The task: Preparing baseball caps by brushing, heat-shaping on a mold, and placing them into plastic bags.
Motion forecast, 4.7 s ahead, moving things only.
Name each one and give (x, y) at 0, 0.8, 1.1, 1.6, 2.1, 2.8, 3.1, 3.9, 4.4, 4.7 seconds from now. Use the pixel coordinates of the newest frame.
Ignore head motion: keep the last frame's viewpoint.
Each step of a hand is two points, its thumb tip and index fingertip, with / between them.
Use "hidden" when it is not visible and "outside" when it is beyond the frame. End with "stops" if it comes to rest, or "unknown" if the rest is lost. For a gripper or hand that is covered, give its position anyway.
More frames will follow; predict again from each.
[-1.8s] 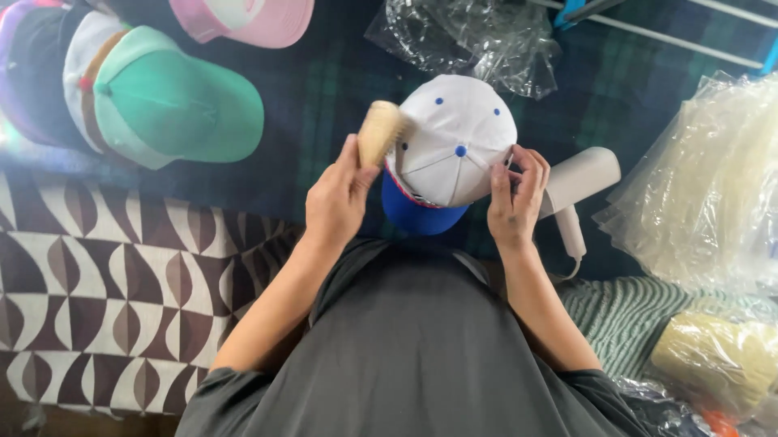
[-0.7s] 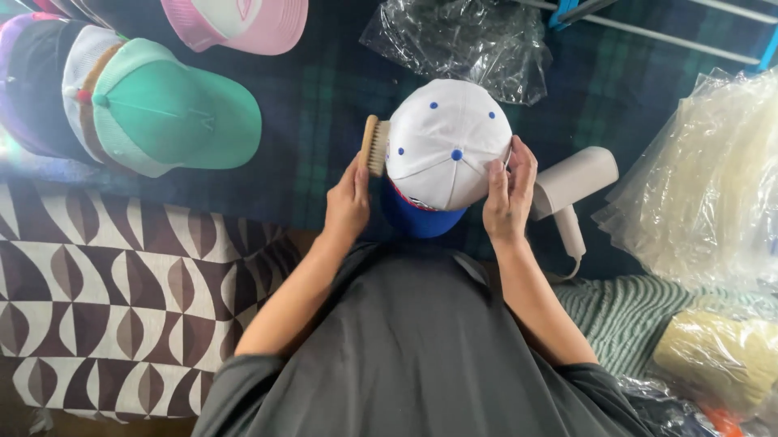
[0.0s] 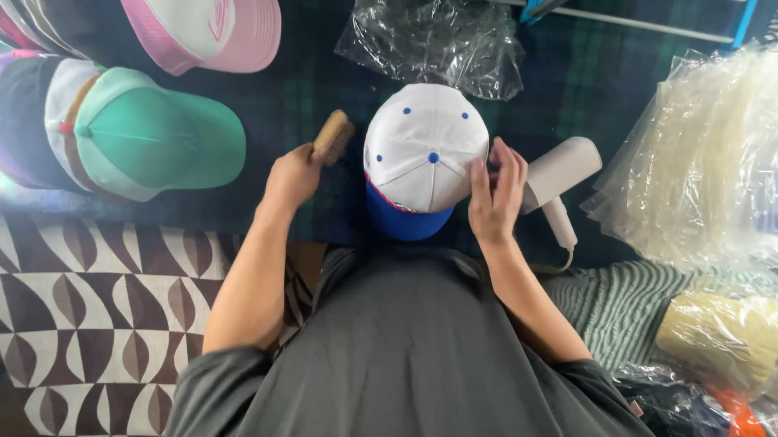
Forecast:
wooden bristle brush: (332, 137) (420, 99) (497, 94) (496, 128) (490, 172) (496, 206) (487, 216) (368, 243) (388, 250) (401, 245)
left hand: (325, 149)/(319, 149) (400, 186)/(380, 146) (399, 187)/(377, 143) (398, 188)/(376, 143) (395, 186)/(372, 141) (389, 188)/(372, 147) (369, 181)/(359, 149) (320, 187)/(376, 203) (367, 200)/(375, 202) (367, 199)/(373, 200)
right hand: (473, 167)/(490, 143) (454, 118)/(451, 102) (513, 124)/(508, 111) (510, 153)/(511, 131) (497, 193)/(491, 184) (483, 240)/(501, 218) (477, 241)/(495, 223) (396, 250)/(387, 227) (412, 266)/(417, 245) (422, 270)/(416, 245)

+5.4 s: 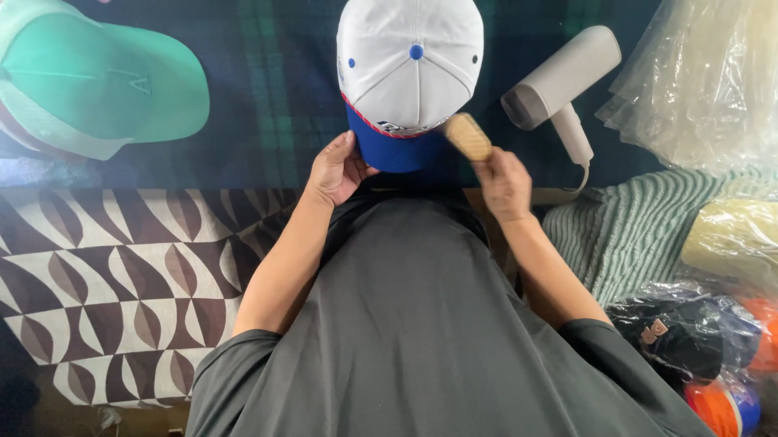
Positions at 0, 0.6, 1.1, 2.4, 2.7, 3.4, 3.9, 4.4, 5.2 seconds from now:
wooden bristle brush: (469, 137) (445, 152) (516, 19) outside outside (482, 58) (497, 78) (489, 48) (483, 64)
left hand: (352, 133)/(358, 138) (354, 136)/(360, 141) (354, 140)/(360, 144) outside outside outside outside outside outside
right hand: (467, 163)/(480, 154) (462, 167)/(471, 155) (503, 81)/(524, 69) (504, 22)/(488, 51) (504, 44)/(487, 59) (497, 67)/(487, 100) (501, 116)/(486, 123) (506, 80)/(489, 104) (502, 104)/(490, 97)

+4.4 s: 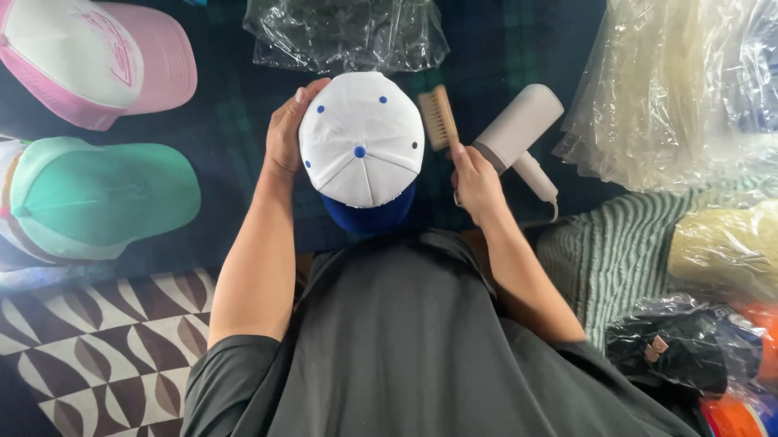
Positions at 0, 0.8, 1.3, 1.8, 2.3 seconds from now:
wooden bristle brush: (439, 119) (431, 140) (436, 103) (370, 111) (442, 96)
right hand: (458, 146)/(448, 164) (451, 174)/(443, 164) (452, 136)/(456, 129) (409, 127)/(418, 127) (466, 133)/(461, 136)

